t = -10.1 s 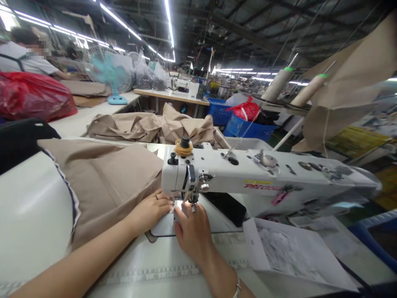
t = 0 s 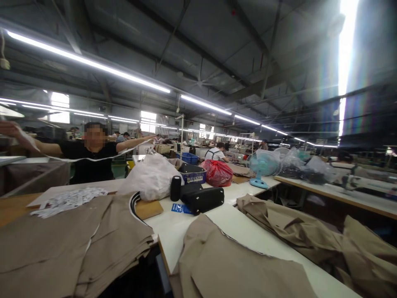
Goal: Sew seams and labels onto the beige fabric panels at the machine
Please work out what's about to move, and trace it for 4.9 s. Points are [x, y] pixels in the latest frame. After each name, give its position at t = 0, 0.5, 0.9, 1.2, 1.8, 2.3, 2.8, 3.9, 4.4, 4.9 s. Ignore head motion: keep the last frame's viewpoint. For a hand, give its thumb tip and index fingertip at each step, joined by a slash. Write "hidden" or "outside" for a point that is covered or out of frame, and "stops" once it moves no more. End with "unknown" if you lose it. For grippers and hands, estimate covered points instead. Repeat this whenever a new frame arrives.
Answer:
beige fabric garment panel: hidden hidden [253, 282] [254, 286] [256, 297] outside [256, 297] [245, 293] [254, 281] [258, 286]

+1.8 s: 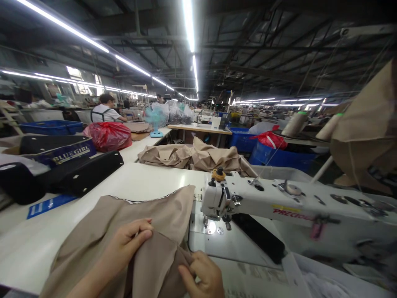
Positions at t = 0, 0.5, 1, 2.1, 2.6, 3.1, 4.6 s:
beige fabric garment panel: [130, 236] [130, 237] [130, 236] [134, 234] [140, 220] [142, 220] [145, 217]
left hand: [151, 230]/[149, 241] [152, 232]/[150, 245] [152, 234]/[150, 247] [201, 228]/[203, 230] unknown
right hand: [185, 263]/[191, 284] [180, 260]/[189, 274] [181, 263]/[178, 259] [209, 264]/[210, 254] [204, 251]/[205, 239] [205, 256]/[206, 240] [210, 246]/[213, 257]

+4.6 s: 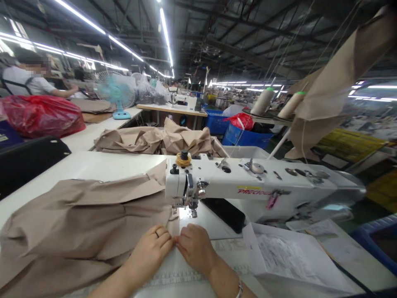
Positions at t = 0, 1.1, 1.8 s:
beige fabric garment panel: [90, 225] [109, 197] [81, 213]
left hand: [174, 241]/[175, 245] [170, 214]/[175, 216] [149, 240]/[155, 240]
right hand: [176, 237]/[180, 246] [182, 226]/[176, 218] [186, 228]/[179, 228]

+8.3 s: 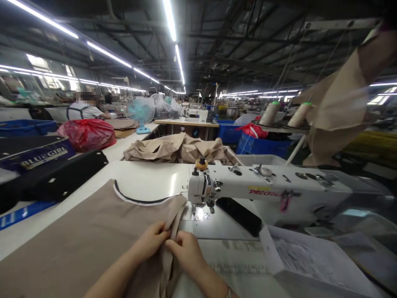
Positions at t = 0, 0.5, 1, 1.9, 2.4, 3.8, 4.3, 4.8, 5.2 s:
beige fabric panel with pocket and black-and-white trim: [102, 244] [102, 245] [109, 238] [119, 244] [116, 244] [135, 231] [137, 227] [134, 228] [124, 236]
right hand: [170, 245]/[176, 250] [174, 240]/[176, 245] [177, 248]/[176, 219] [183, 253]/[189, 266] [184, 259]/[190, 270] [193, 224]/[193, 218] [195, 222]/[193, 222] [200, 223]/[195, 219] [210, 264]/[199, 262]

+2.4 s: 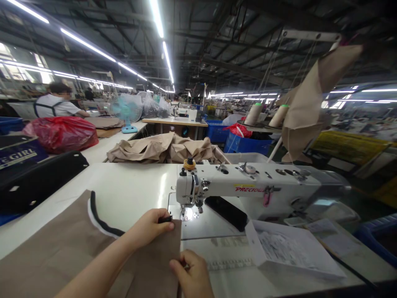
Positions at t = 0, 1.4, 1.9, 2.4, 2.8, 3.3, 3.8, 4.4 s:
beige fabric panel with pocket and black-and-white trim: [96, 257] [119, 239] [121, 235] [118, 236] [106, 247] [86, 275] [104, 278] [109, 278]
right hand: [173, 264]/[179, 274] [183, 225]/[182, 220] [184, 224]/[183, 224] [190, 223]/[184, 221] [199, 265]/[188, 264] outside outside outside

